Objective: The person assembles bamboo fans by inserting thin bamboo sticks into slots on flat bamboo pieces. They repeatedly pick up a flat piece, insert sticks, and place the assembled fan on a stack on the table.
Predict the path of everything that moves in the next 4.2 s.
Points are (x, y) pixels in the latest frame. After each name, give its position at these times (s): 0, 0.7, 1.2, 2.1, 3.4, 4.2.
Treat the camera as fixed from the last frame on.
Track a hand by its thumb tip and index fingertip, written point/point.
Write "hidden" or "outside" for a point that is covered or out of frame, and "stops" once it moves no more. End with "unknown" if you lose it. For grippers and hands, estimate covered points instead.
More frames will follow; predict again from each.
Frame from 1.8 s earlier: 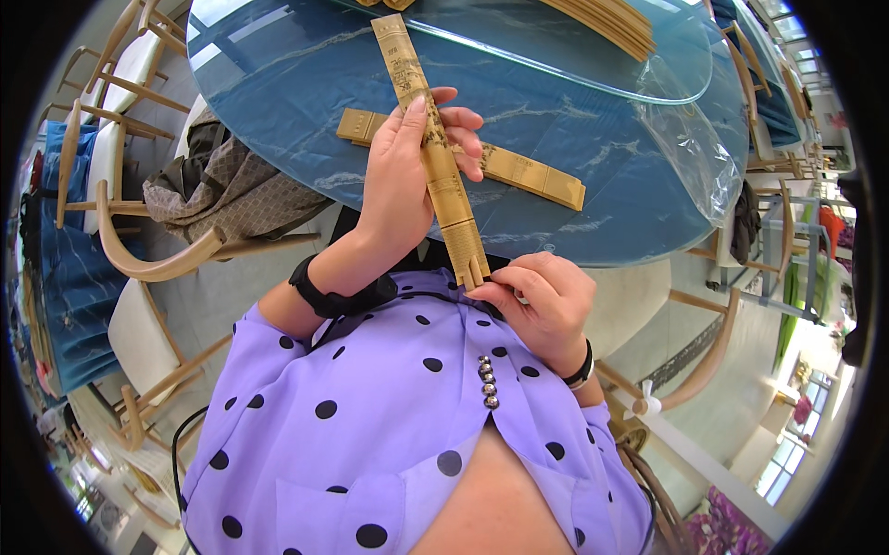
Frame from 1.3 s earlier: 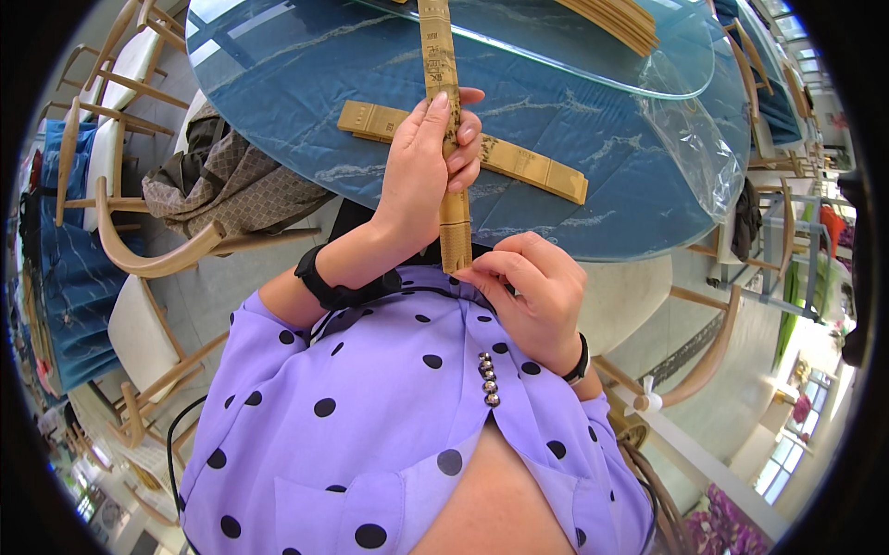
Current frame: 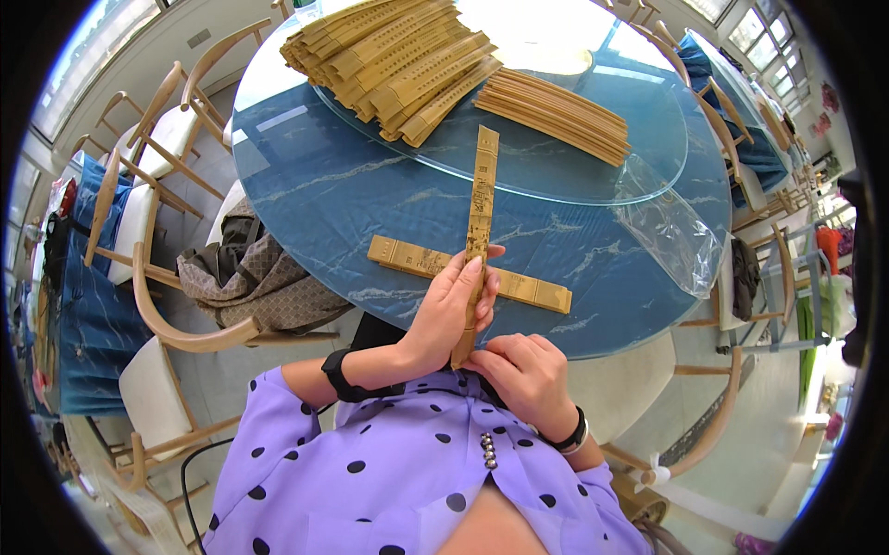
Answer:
gold printed paper sleeve with chopsticks: (476, 243) (412, 61) hidden hidden hidden hidden
left hand: (475, 259)/(502, 252) (410, 70)/(433, 47) (490, 233)/(504, 195) (477, 324)/(489, 276) (474, 292)/(484, 258) (507, 304)/(521, 277)
right hand: (473, 368)/(481, 356) (513, 342)/(531, 342) (583, 188)/(588, 173) (559, 121)/(560, 117) (578, 329)/(594, 341) (575, 308)/(572, 303)

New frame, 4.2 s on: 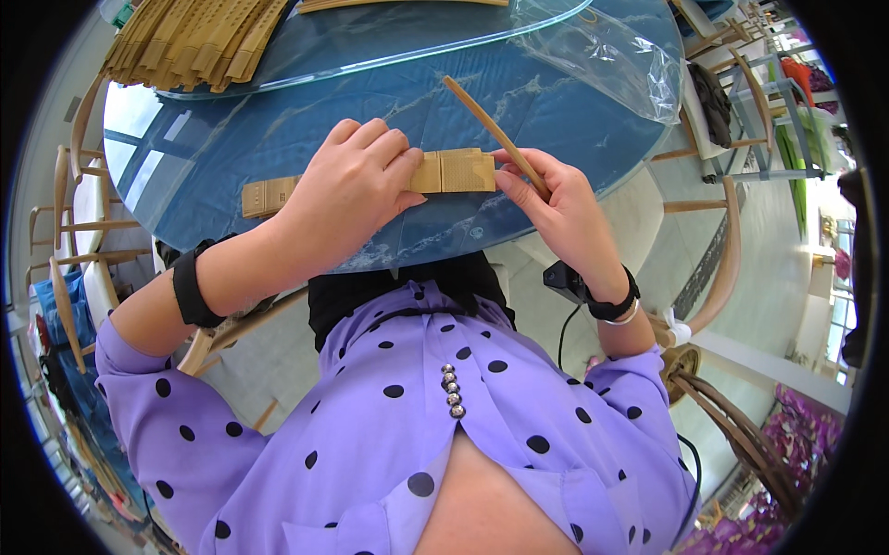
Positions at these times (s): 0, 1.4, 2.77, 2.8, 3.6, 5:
gold printed paper sleeve: hidden (331, 211) (308, 267) (308, 267) (308, 279) (341, 261)
gold printed paper sleeve: hidden hidden (329, 179) (327, 174) (340, 179) (372, 149)
pair of bamboo chopsticks: (535, 180) (483, 202) (472, 186) (474, 183) (434, 308) (495, 252)
left hand: (410, 200)/(412, 162) (421, 245)/(433, 193) (413, 224)/(414, 175) (414, 220)/(413, 169) (402, 207)/(414, 172) (372, 275)/(376, 233)
right hand: (497, 176)/(498, 169) (437, 220)/(453, 224) (434, 198)/(442, 186) (436, 195)/(444, 183) (405, 328)/(420, 287) (440, 265)/(428, 262)

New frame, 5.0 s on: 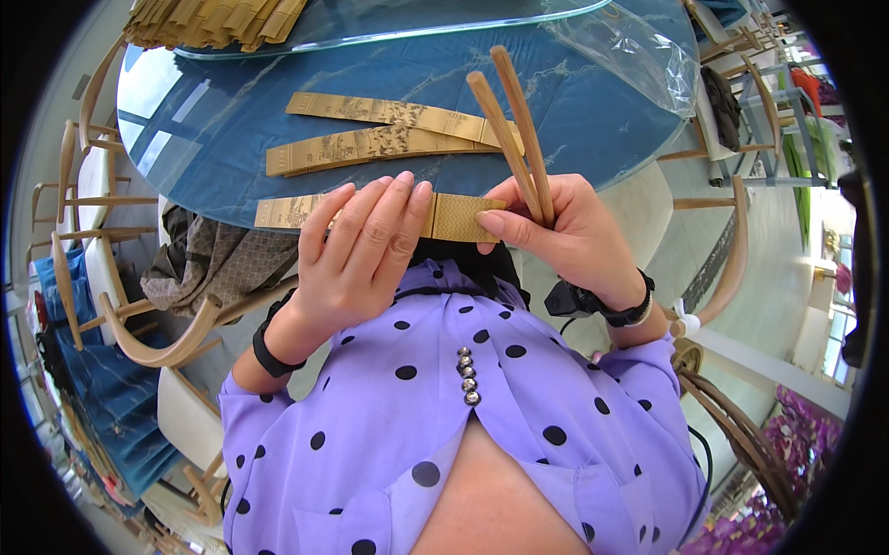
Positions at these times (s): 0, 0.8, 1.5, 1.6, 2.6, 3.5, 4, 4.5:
gold printed paper sleeve: (378, 214) (368, 200) (348, 172) (347, 171) (292, 154) (313, 157) (279, 145) (271, 137)
pair of bamboo chopsticks: (539, 208) (521, 200) (560, 193) (571, 198) (463, 205) (457, 205) (433, 191) (426, 184)
left hand: (408, 231)/(421, 184) (459, 242)/(462, 187) (436, 211)/(437, 157) (435, 207)/(434, 155) (317, 172)/(361, 185) (371, 173)/(406, 171) (336, 154)/(373, 143) (318, 148)/(356, 137)
right hand: (486, 216)/(469, 218) (470, 229)/(480, 234) (543, 206)/(572, 197) (548, 216)/(584, 196) (446, 215)/(458, 183) (436, 218)/(444, 181) (472, 225)/(470, 189) (466, 219)/(465, 177)

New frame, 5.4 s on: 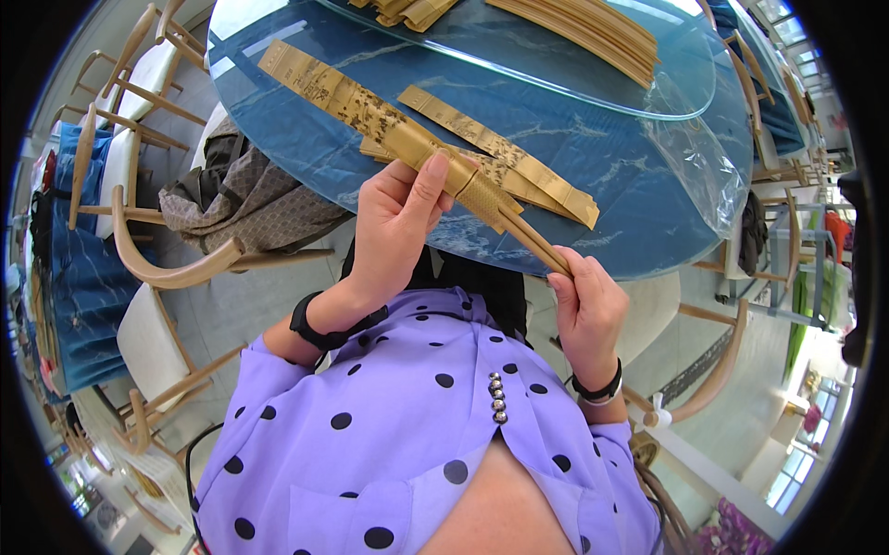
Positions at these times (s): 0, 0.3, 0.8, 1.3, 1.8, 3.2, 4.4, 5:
gold printed paper sleeve: (389, 128) (404, 139) (429, 154) (416, 150) (417, 144) (429, 150) (464, 162) (467, 159)
pair of bamboo chopsticks: (507, 219) (500, 218) (494, 209) (483, 203) (470, 186) hidden hidden hidden
left hand: (433, 157)/(468, 163) (450, 167)/(479, 176) (456, 171)/(470, 191) (433, 159)/(449, 176) (432, 157)/(448, 197) (433, 132)/(460, 169) (474, 135)/(480, 179) (478, 135)/(485, 179)
right hand: (543, 271)/(557, 246) (542, 273)/(557, 249) (537, 269)/(553, 245) (545, 268)/(557, 252) (547, 274)/(561, 261) (505, 293)/(528, 280) (481, 294)/(493, 280) (489, 290)/(502, 275)

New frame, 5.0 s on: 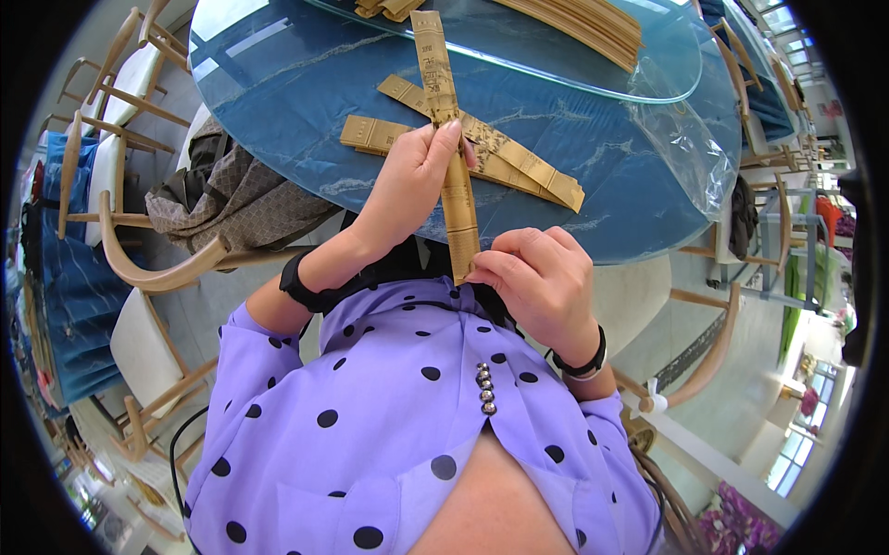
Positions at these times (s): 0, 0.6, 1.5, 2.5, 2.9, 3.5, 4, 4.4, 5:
gold printed paper sleeve: (449, 146) (447, 46) outside hidden hidden hidden hidden hidden hidden
pair of bamboo chopsticks: hidden hidden hidden hidden (550, 25) (572, 124) (601, 251) (640, 250) (604, 218)
left hand: (459, 122)/(468, 167) (452, 76)/(456, 101) outside (439, 234)/(448, 209) (422, 234)/(430, 216) (469, 130)/(466, 99) (530, 226)/(537, 196) (535, 191)/(550, 163) (528, 191)/(538, 163)
right hand: (475, 277)/(487, 261) (472, 263)/(493, 233) (527, 235)/(545, 230) (561, 36)/(573, 32) (575, 37)/(574, 36) (593, 144)/(593, 127) (551, 241)/(570, 234) (624, 219)/(626, 230) (564, 200)/(578, 193)

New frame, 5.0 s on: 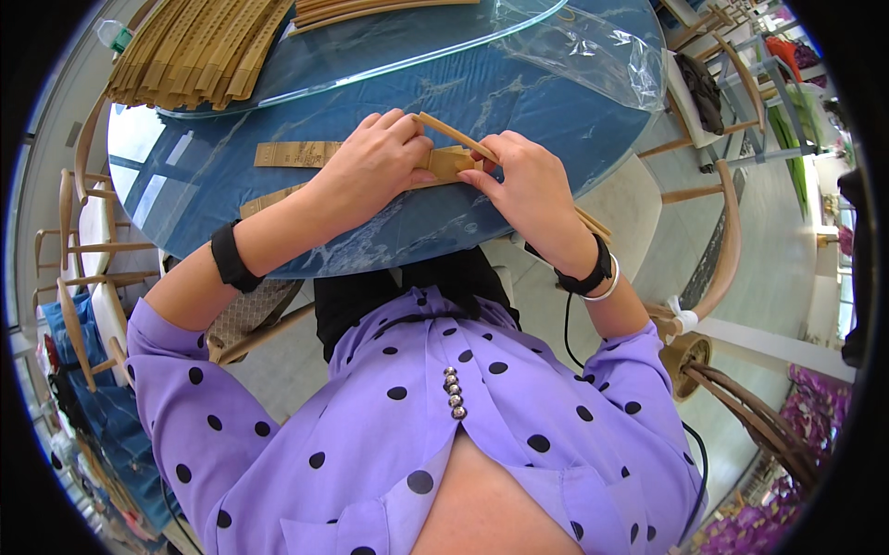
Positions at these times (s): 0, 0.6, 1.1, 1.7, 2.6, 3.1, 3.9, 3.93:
gold printed paper sleeve: (368, 158) (344, 193) (333, 199) (335, 200) (313, 201) (314, 206) (322, 189) (323, 184)
pair of bamboo chopsticks: (520, 169) (500, 184) (474, 191) (472, 190) (521, 193) (523, 183) (508, 199) (506, 197)
left hand: (430, 183)/(428, 151) (424, 230)/(422, 169) (422, 238)/(411, 193) (411, 231)/(412, 189) (395, 219)/(381, 178) (398, 228)/(380, 187) (397, 217)/(380, 165) (389, 230)/(373, 187)
right hand: (468, 173)/(482, 158) (446, 196)/(432, 190) (424, 216)/(421, 214) (417, 211)/(425, 202) (455, 217)/(505, 203) (453, 212)/(498, 189) (439, 212)/(484, 208) (438, 212)/(483, 209)

